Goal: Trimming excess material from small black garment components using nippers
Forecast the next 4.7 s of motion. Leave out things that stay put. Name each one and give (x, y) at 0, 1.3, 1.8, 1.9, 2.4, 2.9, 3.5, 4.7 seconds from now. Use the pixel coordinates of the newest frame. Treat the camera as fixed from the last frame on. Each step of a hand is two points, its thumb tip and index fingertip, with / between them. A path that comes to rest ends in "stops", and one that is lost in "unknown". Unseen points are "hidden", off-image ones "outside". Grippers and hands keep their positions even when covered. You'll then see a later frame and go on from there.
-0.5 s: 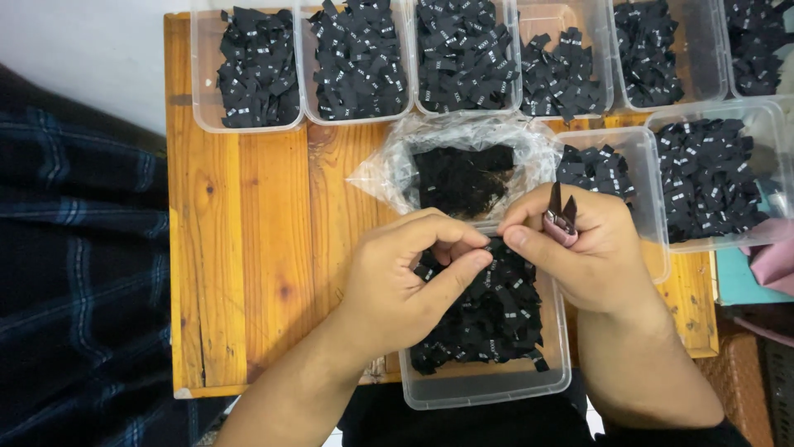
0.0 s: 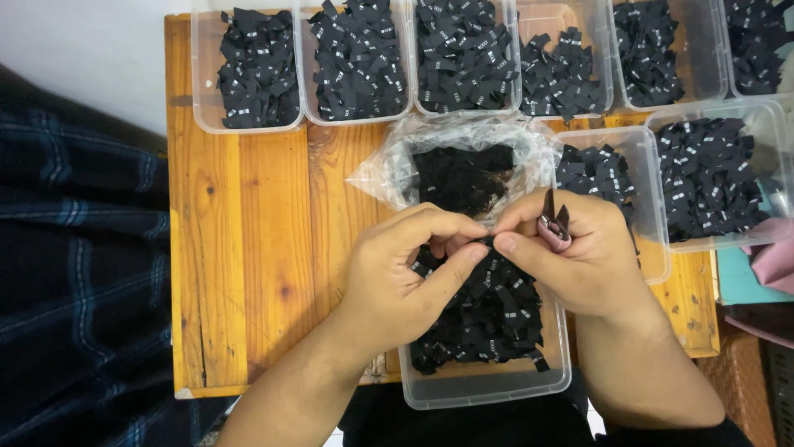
pink-handled thread nippers: (553, 226) (490, 232) (494, 234) (494, 233) (494, 231) (495, 224) (503, 217) (537, 240)
small black fabric label: (486, 240) (460, 224) (465, 225) (465, 226) (465, 225) (448, 220) (451, 234) (481, 238)
left hand: (483, 248)/(486, 233) (449, 224)/(456, 212) (452, 227)/(462, 216) (452, 227)/(461, 216) (455, 227)/(462, 216) (447, 226)/(456, 211) (457, 234)/(456, 217) (480, 246)/(481, 220)
right hand: (498, 237)/(500, 235) (488, 246)/(483, 215) (490, 244)/(483, 217) (489, 244)/(481, 217) (489, 242)/(481, 217) (501, 232)/(491, 209) (514, 228)/(498, 200) (491, 240)/(498, 245)

